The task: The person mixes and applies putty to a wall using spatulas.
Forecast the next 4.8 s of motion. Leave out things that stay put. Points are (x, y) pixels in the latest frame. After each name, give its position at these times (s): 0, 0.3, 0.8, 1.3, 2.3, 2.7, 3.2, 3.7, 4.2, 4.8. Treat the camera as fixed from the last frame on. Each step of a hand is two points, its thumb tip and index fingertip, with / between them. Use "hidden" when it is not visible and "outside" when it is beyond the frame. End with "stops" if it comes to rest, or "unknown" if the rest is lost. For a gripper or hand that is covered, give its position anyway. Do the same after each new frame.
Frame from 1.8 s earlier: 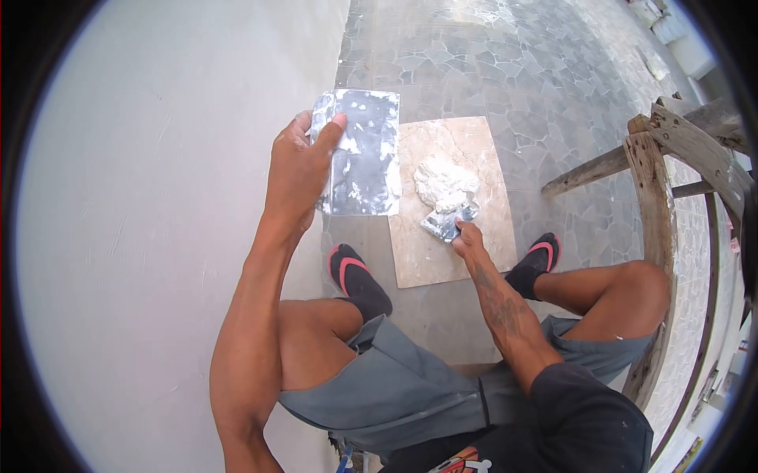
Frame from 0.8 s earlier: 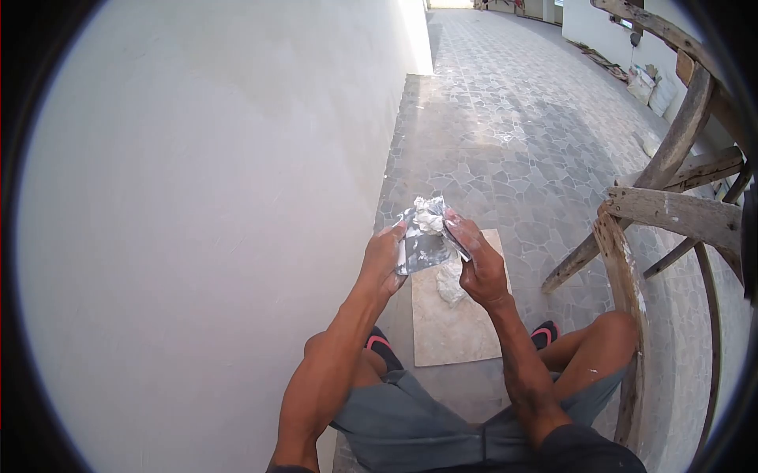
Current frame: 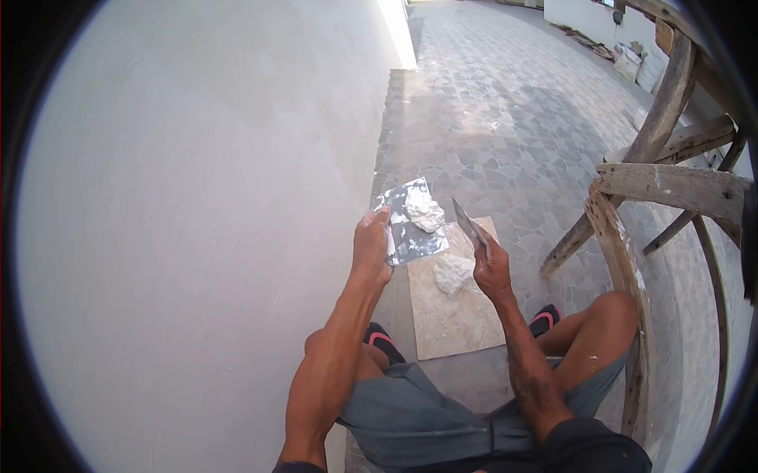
dark metal spatula blade: (468, 225) (481, 203) (447, 219) (488, 206) (483, 224) (497, 219) (500, 173) (468, 206) (468, 209) (442, 219)
left hand: (386, 208)/(396, 205) (387, 212)/(399, 208) (395, 210)/(410, 208) (391, 212)/(407, 208) (380, 213)/(394, 209) (372, 217)/(382, 211) (373, 218)/(381, 209) (372, 215)/(378, 205) stops
right hand: (475, 245)/(471, 226) (482, 231)/(483, 211) (453, 244)/(442, 210) (486, 231)/(491, 204) (489, 245)/(489, 220) (516, 220)/(505, 204) (518, 189)/(504, 167) (499, 219)/(473, 203) (498, 220)/(476, 209) (475, 225)/(446, 219)

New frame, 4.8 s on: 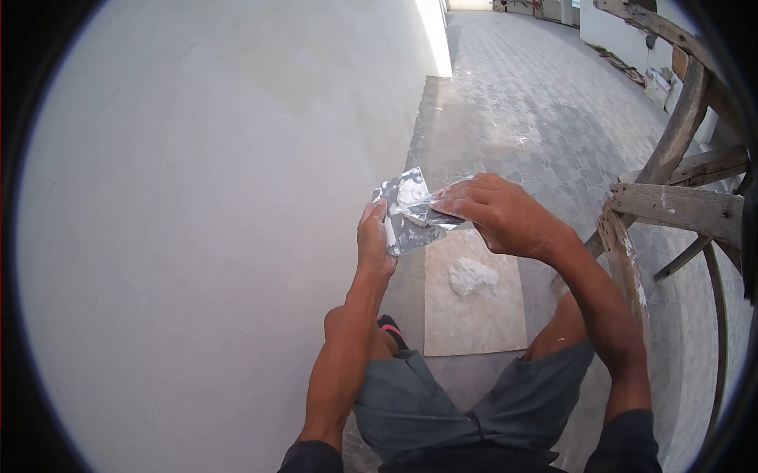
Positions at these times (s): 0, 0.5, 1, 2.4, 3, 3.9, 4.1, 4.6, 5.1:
dark metal spatula blade: (438, 207) (433, 226) (429, 220) outside outside outside outside outside outside
left hand: (383, 200)/(392, 192) (383, 201)/(390, 194) (385, 204)/(393, 199) (387, 208)/(393, 209) (383, 206)/(390, 208) (388, 213)/(389, 217) (385, 208)/(389, 211) (386, 209)/(391, 209) (384, 207)/(391, 204)
right hand: (470, 216)/(441, 207) (461, 232)/(435, 231) (469, 206)/(435, 215) outside outside outside outside (289, 5)/outside outside

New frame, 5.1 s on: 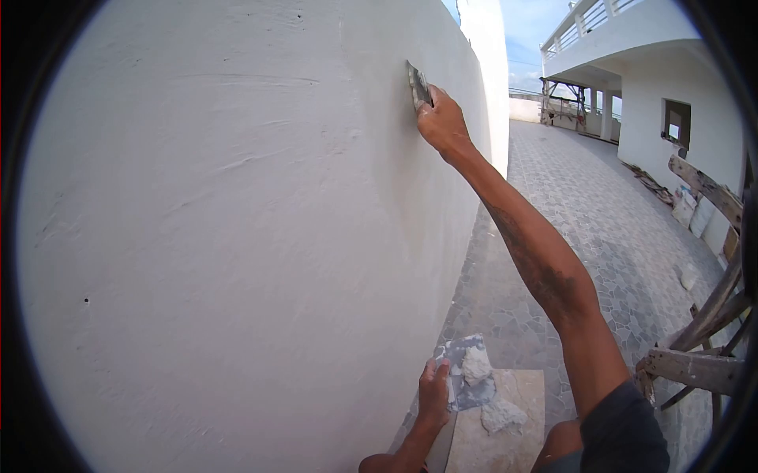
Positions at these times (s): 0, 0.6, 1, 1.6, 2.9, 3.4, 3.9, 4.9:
dark metal spatula blade: (419, 90) (449, 81) (416, 58) (450, 128) (464, 127) (432, 122) (452, 118) (446, 144)
right hand: (423, 108)/(418, 93) (447, 73)/(442, 75) (426, 79)/(417, 59) (452, 134)/(445, 122) (464, 132)/(457, 132) (440, 143)/(434, 117) (452, 116)/(444, 113) (448, 166)/(442, 149)

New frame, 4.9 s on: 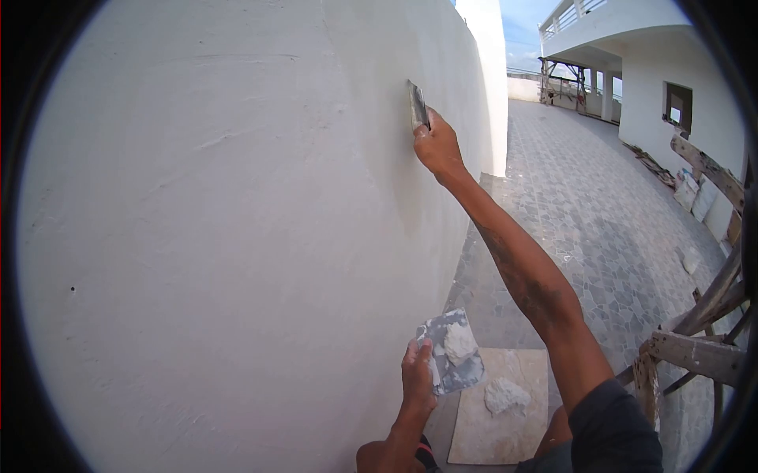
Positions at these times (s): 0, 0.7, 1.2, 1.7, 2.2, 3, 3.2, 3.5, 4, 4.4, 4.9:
dark metal spatula blade: (418, 108) (431, 140) (444, 166) (402, 161) (452, 180) (460, 179) (448, 164) (441, 184) (449, 182) (465, 179) (448, 167)
right hand: (421, 130)/(415, 114) (433, 158)/(429, 142) (440, 184)/(434, 170) (411, 187)/(407, 156) (452, 187)/(448, 178) (460, 189)/(457, 181) (450, 180)/(449, 162) (453, 201)/(449, 185) (449, 190)/(446, 187) (464, 186)/(461, 185) (457, 178)/(453, 170)

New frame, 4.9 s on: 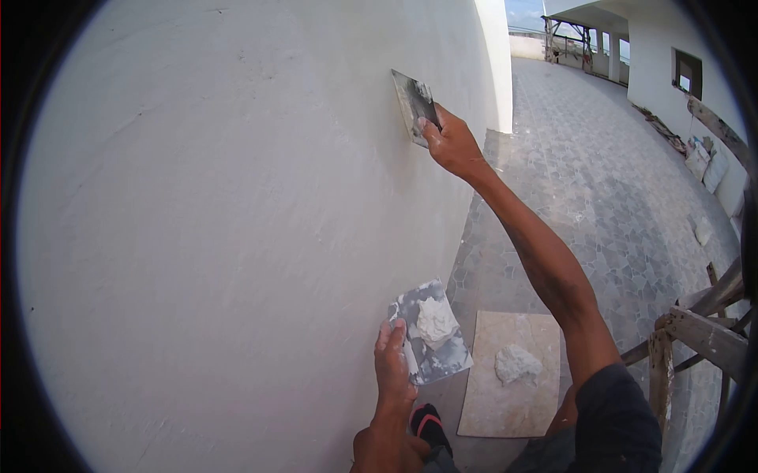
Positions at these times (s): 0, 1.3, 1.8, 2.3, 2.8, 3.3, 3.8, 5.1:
dark metal spatula blade: (416, 108) (425, 108) (391, 17) (391, 127) (389, 58) (410, 47) (428, 63) (382, 133)
right hand: (428, 119)/(424, 111) (427, 118)/(420, 110) (412, 44)/(401, 19) (424, 145)/(400, 107) (394, 79)/(395, 77) (409, 51)/(408, 57) (429, 84)/(423, 74) (401, 162)/(390, 132)

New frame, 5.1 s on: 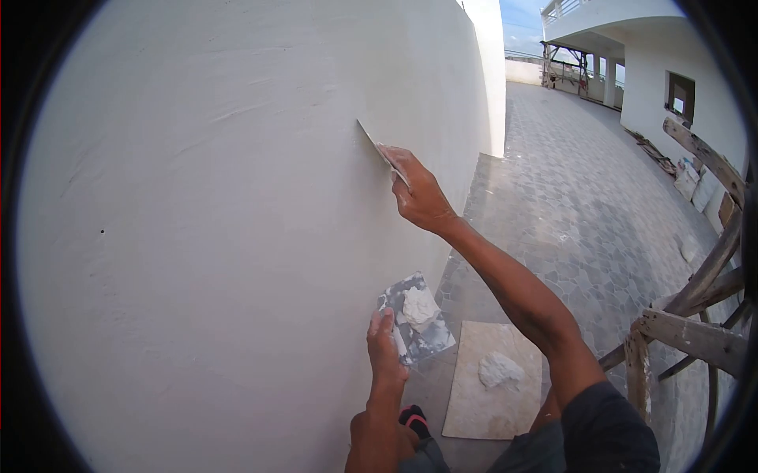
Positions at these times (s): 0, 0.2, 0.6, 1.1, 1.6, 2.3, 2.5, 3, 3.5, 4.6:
putty-speckled silver spatula blade: (416, 319) (415, 319) (422, 322) (479, 308) (474, 316) (483, 306) (485, 304) (491, 295) (491, 298) (507, 283)
dark metal spatula blade: (383, 151) (431, 185) (454, 300) (503, 340) (532, 306) (545, 321) (550, 306) (571, 274) (566, 293) (567, 274)
left hand: (389, 310)/(388, 302) (389, 310)/(389, 302) (402, 308)/(416, 297) (461, 318)/(474, 310) (461, 305)/(469, 300) (466, 290)/(470, 292) (467, 291)/(471, 291) (468, 280)/(472, 281) (467, 286)/(470, 281) (483, 267)/(487, 262)
right hand: (396, 175)/(389, 151) (436, 204)/(429, 197) (461, 320)/(456, 290) (513, 356)/(501, 344) (541, 324)/(534, 304) (551, 325)/(544, 324) (557, 314)/(552, 312) (579, 286)/(573, 268) (579, 306)/(570, 289) (586, 292)/(563, 285)

